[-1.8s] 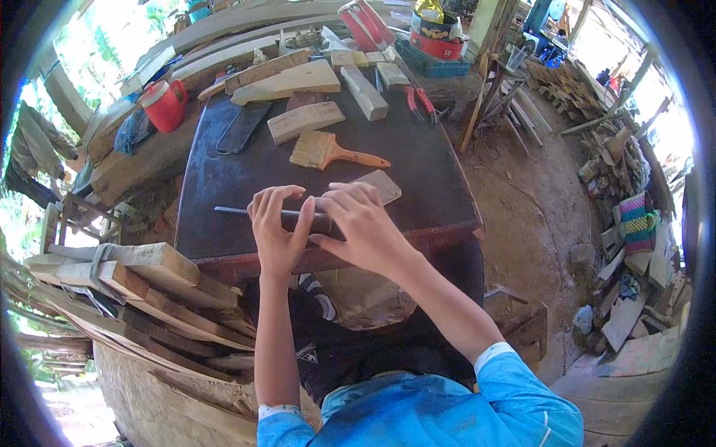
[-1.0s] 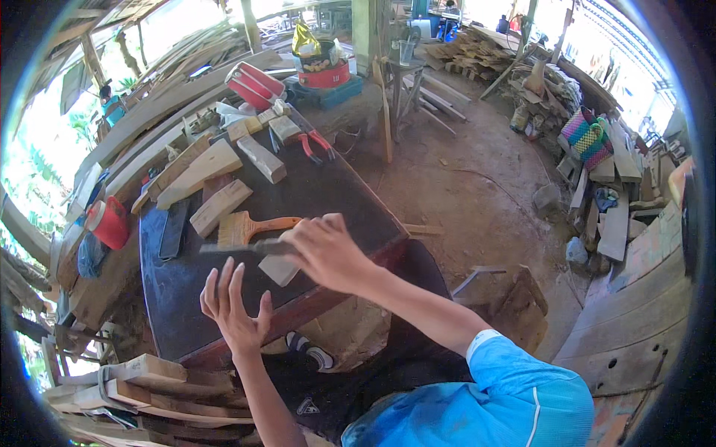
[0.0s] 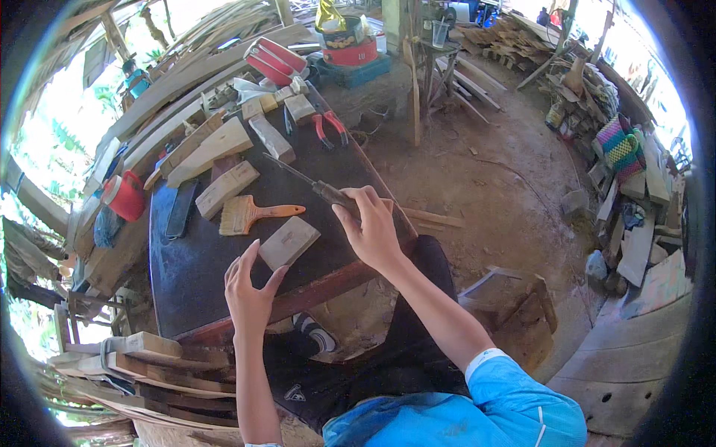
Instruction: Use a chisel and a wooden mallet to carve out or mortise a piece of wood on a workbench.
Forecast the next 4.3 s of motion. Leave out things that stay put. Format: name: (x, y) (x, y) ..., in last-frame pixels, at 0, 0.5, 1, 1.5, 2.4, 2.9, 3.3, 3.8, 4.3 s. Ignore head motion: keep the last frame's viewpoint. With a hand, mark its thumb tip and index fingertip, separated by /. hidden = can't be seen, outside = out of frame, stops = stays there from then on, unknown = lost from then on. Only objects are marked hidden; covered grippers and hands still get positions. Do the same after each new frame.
chisel with dark wooden handle: (322, 190) (323, 197) (325, 187) (339, 211) (351, 203) (344, 200) (325, 198) (331, 200) (337, 200)
long wooden bar (makeshift mallet): (271, 137) (271, 137) (271, 137) (271, 137) (271, 137) (271, 137) (271, 137) (289, 132) (348, 204)
left hand: (283, 269)/(255, 243) (264, 263)/(237, 231) (343, 215)/(324, 177) (345, 223)/(333, 202) (360, 214)/(343, 196) (353, 210)/(334, 197) (336, 207)/(313, 193) (343, 208)/(322, 194) (346, 209)/(324, 193)
right hand: (340, 207)/(345, 195) (334, 207)/(338, 194) (362, 192)/(359, 190) (375, 201)/(368, 179) (389, 182)/(382, 174) (377, 187)/(369, 172) (325, 146)/(326, 131) (294, 139)/(314, 129) (382, 216)/(382, 190)

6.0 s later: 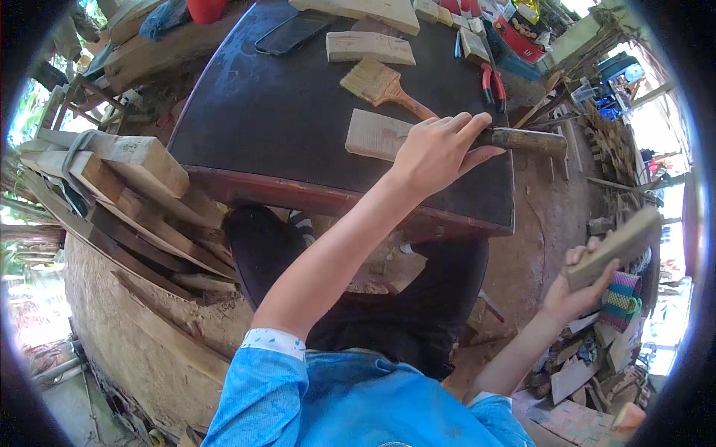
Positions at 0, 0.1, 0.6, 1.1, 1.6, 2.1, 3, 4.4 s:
chisel with dark wooden handle: (487, 136) (485, 133) (477, 132) (479, 132) (474, 129) (466, 141) (471, 132) (467, 119)
long wooden bar (makeshift mallet): (613, 248) (607, 244) (547, 203) (557, 204) (592, 218) (531, 236) (537, 236) (582, 225)
left hand: (496, 152)/(482, 126) (495, 150)/(478, 126) (491, 148)/(468, 127) (491, 146)/(468, 124) (492, 145)/(463, 123) (488, 159)/(465, 133) (493, 152)/(468, 128) (493, 137)/(462, 115)
right hand: (602, 259)/(597, 232) (599, 252)/(591, 226) (571, 220)/(552, 208) (563, 216)/(545, 210) (593, 216)/(580, 199) (535, 241)/(517, 233) (534, 247)/(518, 237) (580, 218)/(564, 203)

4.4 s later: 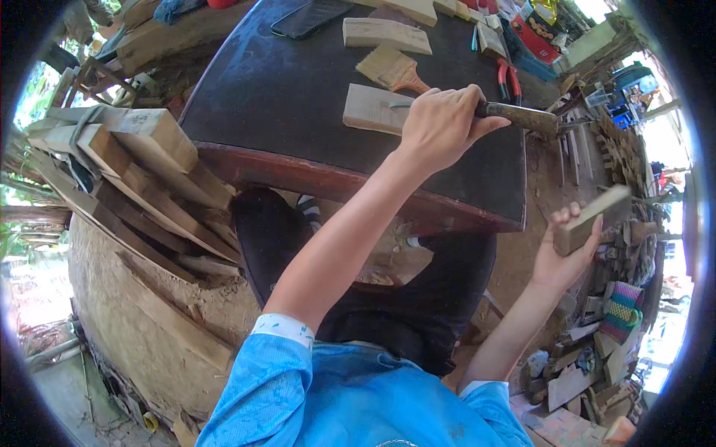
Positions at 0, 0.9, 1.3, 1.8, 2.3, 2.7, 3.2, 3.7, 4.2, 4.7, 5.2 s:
chisel with dark wooden handle: (479, 108) (465, 137) (370, 105) (440, 133) (467, 143) (467, 132) (467, 137) (479, 125) (482, 112) (478, 111) (462, 104)
flat rectangular wood block with mortise marks: (378, 111) (372, 125) (378, 121) (348, 140) (355, 146) stops
long wooden bar (makeshift mallet): (592, 219) (535, 229) (530, 251) (525, 249) (532, 259) (528, 249) (526, 244) (598, 217) (617, 187) (613, 200) (554, 172)
left hand: (505, 127)/(474, 104) (492, 154)/(462, 125) (417, 139)/(368, 115) (451, 162)/(434, 117) (483, 158)/(465, 136) (485, 146)/(470, 119) (492, 149)/(474, 126) (494, 139)/(484, 105) (497, 128)/(485, 96) (493, 126)/(478, 99) (483, 121)/(464, 98)
right hand: (590, 216)/(574, 199) (534, 241)/(518, 231) (529, 263)/(514, 253) (521, 262)/(508, 252) (532, 267)/(516, 257) (528, 259)/(514, 251) (524, 254)/(509, 247) (595, 230)/(585, 213) (605, 203)/(589, 182) (607, 191)/(589, 173) (567, 196)/(547, 181)

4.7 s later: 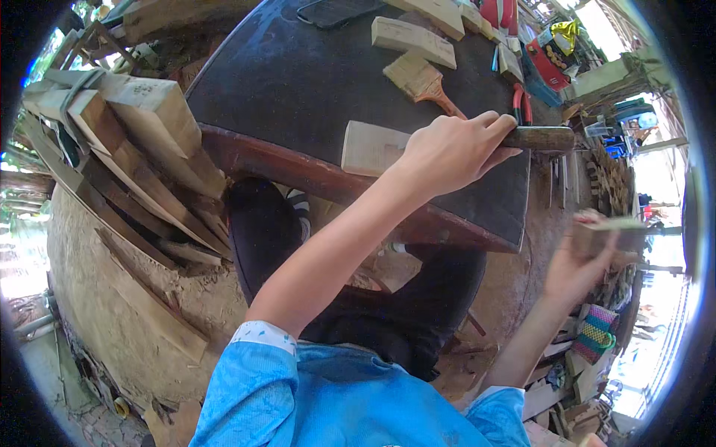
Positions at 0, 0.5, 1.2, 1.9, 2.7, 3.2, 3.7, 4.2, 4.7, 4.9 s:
chisel with dark wooden handle: (501, 136) (487, 126) (486, 127) (483, 122) (472, 119) (475, 142) (478, 139) (476, 121) (473, 119) (466, 114)
long wooden bar (makeshift mallet): (610, 238) (559, 204) (563, 184) (604, 200) (600, 189) (603, 199) (580, 190) (563, 160) (594, 164) (554, 157)
left hand: (515, 154)/(502, 124) (506, 148)/(489, 121) (502, 140)/(478, 117) (502, 134)/(472, 116) (499, 133)/(465, 117) (499, 151)/(470, 131) (506, 155)/(482, 130) (501, 136)/(470, 116) (499, 128)/(467, 112) (494, 125)/(462, 111)
right hand: (605, 230)/(591, 210) (569, 229)/(551, 211) (583, 219)/(570, 198) (606, 204)/(591, 184) (599, 194)/(582, 176) (605, 206)/(590, 188) (580, 205)/(564, 186) (583, 184)/(568, 181) (566, 173)/(561, 161) (541, 185)/(540, 172)

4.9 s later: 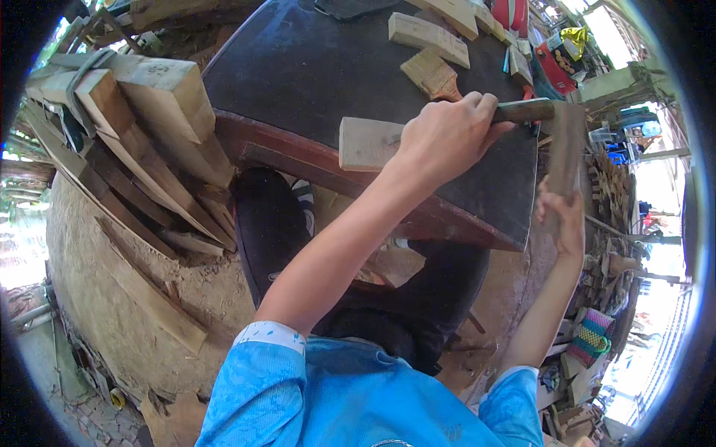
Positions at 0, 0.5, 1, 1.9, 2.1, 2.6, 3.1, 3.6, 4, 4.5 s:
chisel with dark wooden handle: (486, 115) (482, 113) (481, 113) (498, 141) (494, 137) (496, 134) (493, 130) (487, 128) stops
long wooden bar (makeshift mallet): (565, 163) (565, 156) (586, 174) (550, 214) (549, 216) (562, 212) (591, 191) (553, 174) (565, 175) (607, 201)
left hand: (512, 128)/(481, 112) (510, 127)/(478, 110) (506, 123)/(471, 112) (522, 157)/(494, 134) (520, 154)/(493, 131) (526, 153)/(502, 125) (523, 148)/(496, 123) (516, 147)/(488, 124) (517, 143)/(486, 122) (516, 140)/(484, 120)
right hand: (551, 189)/(550, 177) (557, 177)/(553, 169) (563, 181)/(561, 173) (534, 219)/(538, 211) (534, 220)/(536, 207) (550, 219)/(557, 207) (570, 195)/(580, 192) (548, 199)/(565, 191) (545, 197)/(574, 192) (585, 193)/(596, 191)

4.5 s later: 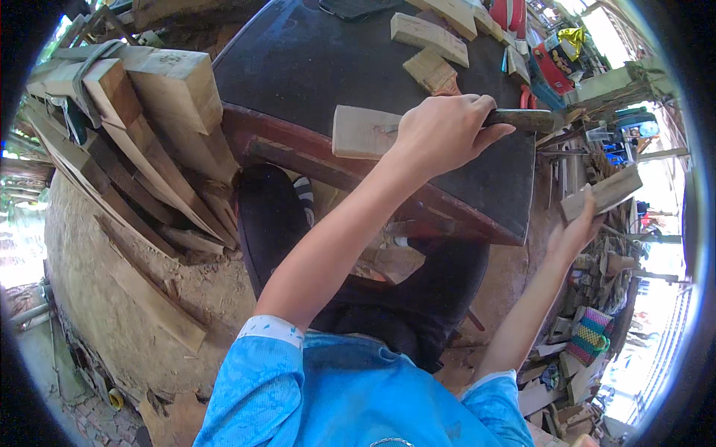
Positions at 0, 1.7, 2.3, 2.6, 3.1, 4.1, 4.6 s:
chisel with dark wooden handle: (480, 118) (459, 109) (481, 127) (472, 120) (473, 116) (463, 101) (460, 101)
long wooden bar (makeshift mallet): (602, 192) (540, 150) (537, 168) (536, 168) (584, 188) (553, 142) (546, 144)
left hand: (510, 133)/(479, 115) (495, 115)/(455, 112) (512, 140)/(481, 118) (504, 140)/(473, 113) (508, 132)/(479, 106) (499, 113)/(463, 102) (497, 110)/(460, 98)
right hand: (580, 185)/(591, 183) (529, 177)/(562, 162) (523, 180)/(535, 167) (521, 180)/(535, 167) (577, 192)/(573, 179) (537, 165)/(559, 156) (547, 162)/(552, 152)

